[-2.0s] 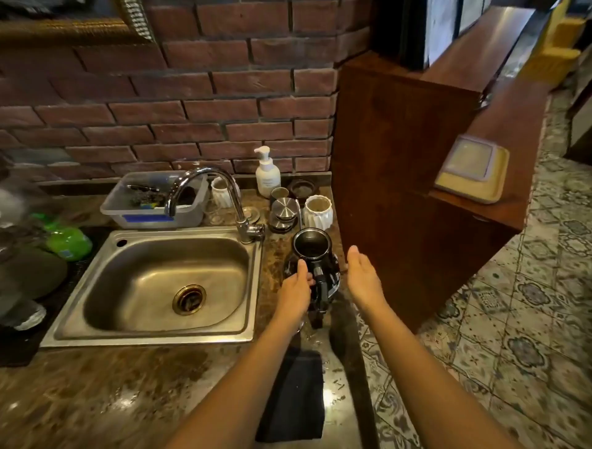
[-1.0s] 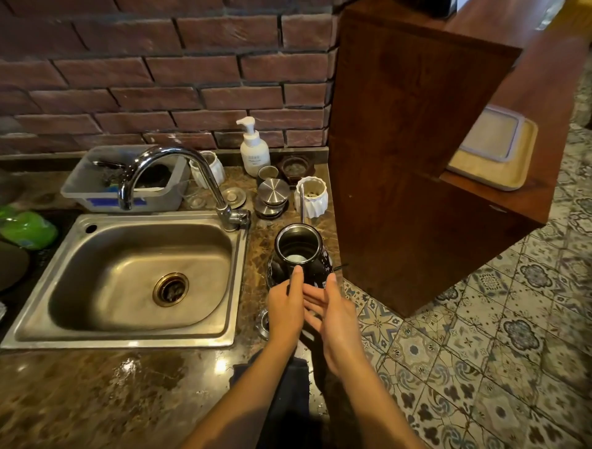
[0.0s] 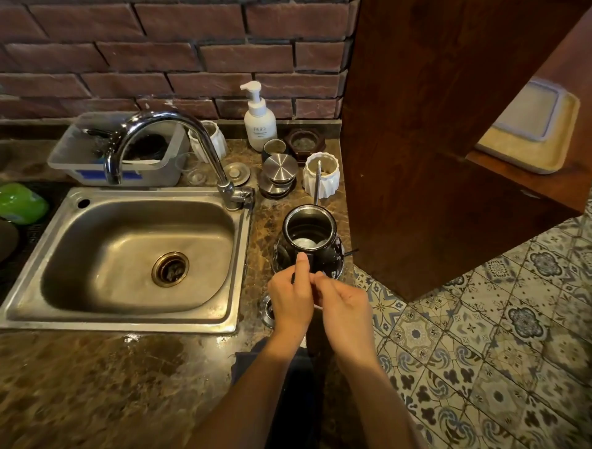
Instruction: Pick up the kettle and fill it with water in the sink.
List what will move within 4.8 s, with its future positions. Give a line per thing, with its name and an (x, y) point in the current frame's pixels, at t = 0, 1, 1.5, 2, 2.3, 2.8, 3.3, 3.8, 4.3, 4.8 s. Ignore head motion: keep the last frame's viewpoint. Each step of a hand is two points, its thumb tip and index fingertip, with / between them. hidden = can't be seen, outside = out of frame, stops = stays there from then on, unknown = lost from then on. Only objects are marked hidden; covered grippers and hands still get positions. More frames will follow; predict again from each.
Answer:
black gooseneck kettle: (310, 245) (150, 308) outside outside (9, 285) (67, 247) (89, 229) (102, 230) (99, 236) (103, 236)
chrome faucet handle: (247, 197) (247, 197) (247, 197) (247, 197) (247, 197) (247, 196) (257, 196) (267, 197) stops
left hand: (302, 256)/(321, 292) (150, 322)/(166, 380) outside outside outside/(24, 335) (57, 254)/(73, 290) (83, 234)/(96, 268) (105, 233)/(111, 265) (106, 237)/(105, 272) (110, 238)/(106, 273)
right hand: (317, 269)/(305, 288) (157, 349)/(135, 366) outside (22, 371)/outside (164, 263)/(165, 253) (218, 196)/(243, 186) (233, 197)/(243, 188) (253, 199)/(255, 193) (261, 198)/(259, 193) (260, 198)/(259, 192)

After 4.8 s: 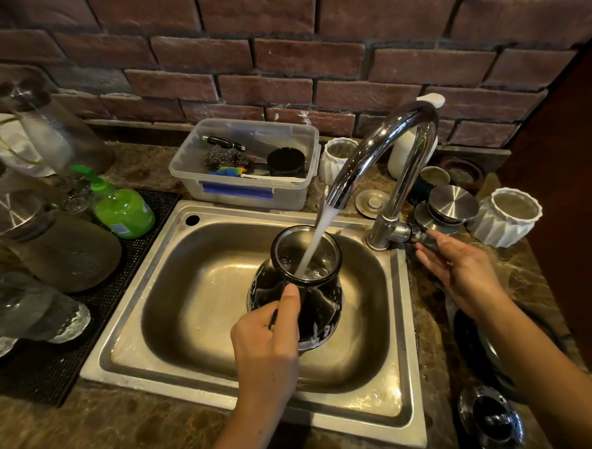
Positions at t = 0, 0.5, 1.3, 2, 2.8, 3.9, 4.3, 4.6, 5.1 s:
black gooseneck kettle: (298, 285) (304, 285) (300, 290) (293, 302) (300, 304) (292, 298) (297, 295) (261, 300) (97, 334)
left hand: (299, 287)/(311, 351) (302, 289)/(312, 350) (296, 288)/(306, 350) (292, 302)/(309, 361) (293, 300)/(303, 361) (288, 290)/(294, 352) (283, 287)/(292, 350) (254, 286)/(266, 354) (142, 298)/(162, 405)
right hand: (440, 240)/(427, 231) (440, 240)/(428, 233) (442, 239)/(429, 232) (442, 239)/(428, 232) (442, 237)/(429, 232) (415, 243)/(426, 238) (409, 255)/(426, 237) (363, 270)/(363, 293) (227, 280)/(240, 216)

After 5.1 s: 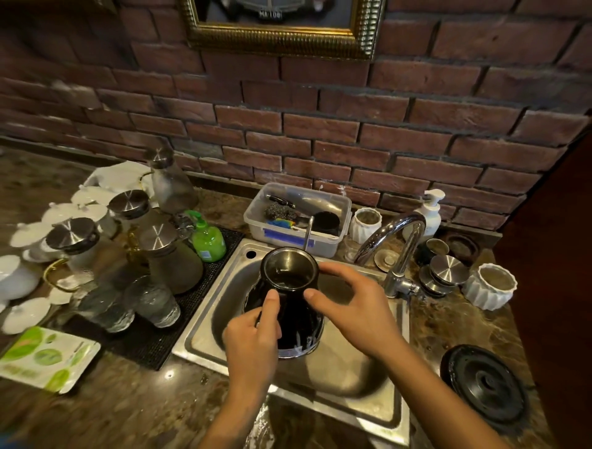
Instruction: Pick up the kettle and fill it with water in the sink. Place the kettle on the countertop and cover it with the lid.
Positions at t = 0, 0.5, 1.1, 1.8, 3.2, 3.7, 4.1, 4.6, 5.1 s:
black gooseneck kettle: (287, 299) (245, 334) (229, 433) (255, 434) (254, 438) (254, 446) stops
round steel kettle lid: (456, 432) (456, 432) (456, 432) (456, 432) (456, 432) (456, 432) (457, 437) (440, 430) (433, 424)
left hand: (275, 295)/(277, 343) (204, 352)/(193, 423) outside outside outside outside outside outside/(448, 424) outside/(442, 422)
right hand: (308, 294)/(314, 264) (239, 349)/(271, 278) outside/(230, 389) outside/(257, 391) outside/(283, 398) outside outside/(481, 448) outside/(459, 417) (463, 439)/(454, 426)

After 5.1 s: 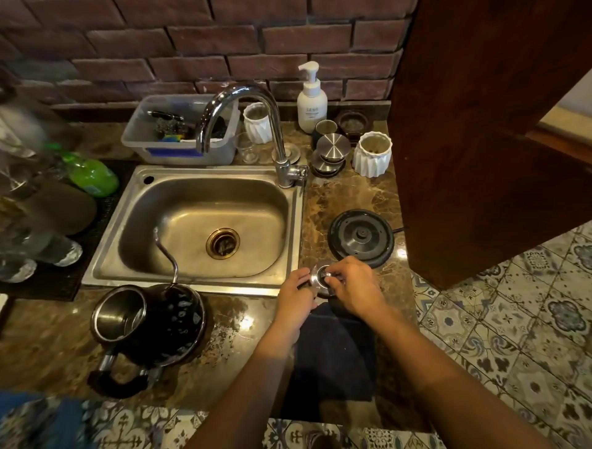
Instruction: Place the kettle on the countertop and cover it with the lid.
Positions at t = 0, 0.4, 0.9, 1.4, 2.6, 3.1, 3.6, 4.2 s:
round steel kettle lid: (324, 278) (307, 280) (236, 306) (124, 331) (117, 310) (118, 312) (121, 308) (121, 307)
left hand: (315, 290)/(312, 270) (288, 291)/(286, 280) (185, 335)/(186, 322) (23, 378)/(34, 363) (56, 325)/(64, 323) (64, 324)/(72, 321) (86, 340)/(99, 304) (83, 332)/(100, 313)
right hand: (328, 277)/(325, 271) (305, 283)/(305, 273) (212, 326)/(218, 309) (56, 371)/(78, 344) (78, 316)/(86, 302) (85, 318)/(94, 302) (87, 323)/(96, 305) (99, 317)/(108, 299)

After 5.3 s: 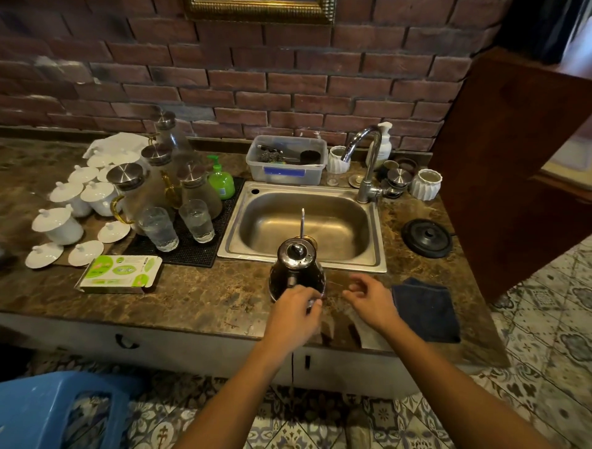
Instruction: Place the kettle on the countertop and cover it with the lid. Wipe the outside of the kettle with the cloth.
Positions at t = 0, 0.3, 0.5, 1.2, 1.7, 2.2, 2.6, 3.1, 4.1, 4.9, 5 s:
dark cloth: (426, 310) (426, 310) (426, 310) (428, 310) (433, 293) (418, 265) (364, 249) (327, 283) (313, 267) (311, 265) (315, 268)
left hand: (321, 299)/(322, 295) (359, 315)/(362, 318) (388, 320)/(390, 321) (410, 303)/(399, 298) (437, 270)/(443, 262) (418, 250)/(423, 247) (365, 234)/(367, 232) (325, 249)/(329, 251) (315, 240)/(315, 241) (309, 239)/(312, 230) (308, 240)/(311, 232)
right hand: (344, 293)/(349, 277) (395, 309)/(399, 299) (431, 309)/(435, 301) (449, 294)/(454, 298) (434, 278)/(432, 275) (419, 263)/(413, 251) (371, 247)/(364, 243) (328, 249)/(325, 247) (324, 265)/(324, 253) (315, 255)/(307, 248) (322, 266)/(317, 253)

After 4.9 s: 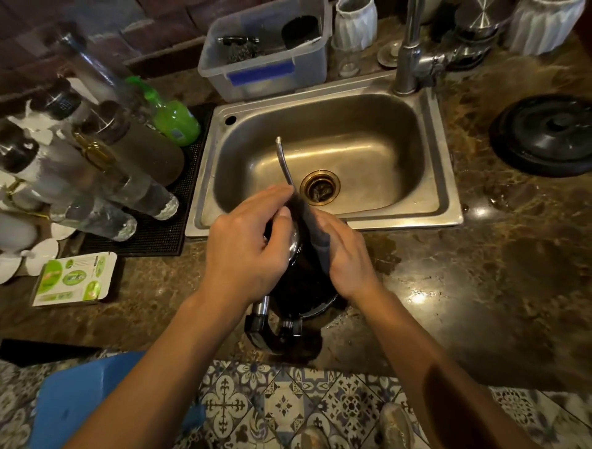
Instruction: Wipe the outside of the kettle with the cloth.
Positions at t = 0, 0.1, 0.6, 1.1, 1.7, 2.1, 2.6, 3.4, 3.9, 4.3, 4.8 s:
dark cloth: (316, 236) (323, 242) (310, 248) (321, 260) (313, 226) (316, 241) (309, 219) (314, 227) (305, 253) (331, 252) (319, 298)
right hand: (317, 220)/(303, 209) (331, 240)/(322, 216) (302, 270)/(314, 227) (325, 273)/(338, 236) (312, 223)/(300, 216) (325, 245)/(321, 215) (303, 219)/(295, 214) (307, 236)/(303, 216) (292, 264)/(305, 222) (327, 252)/(332, 228) (303, 327)/(317, 290)

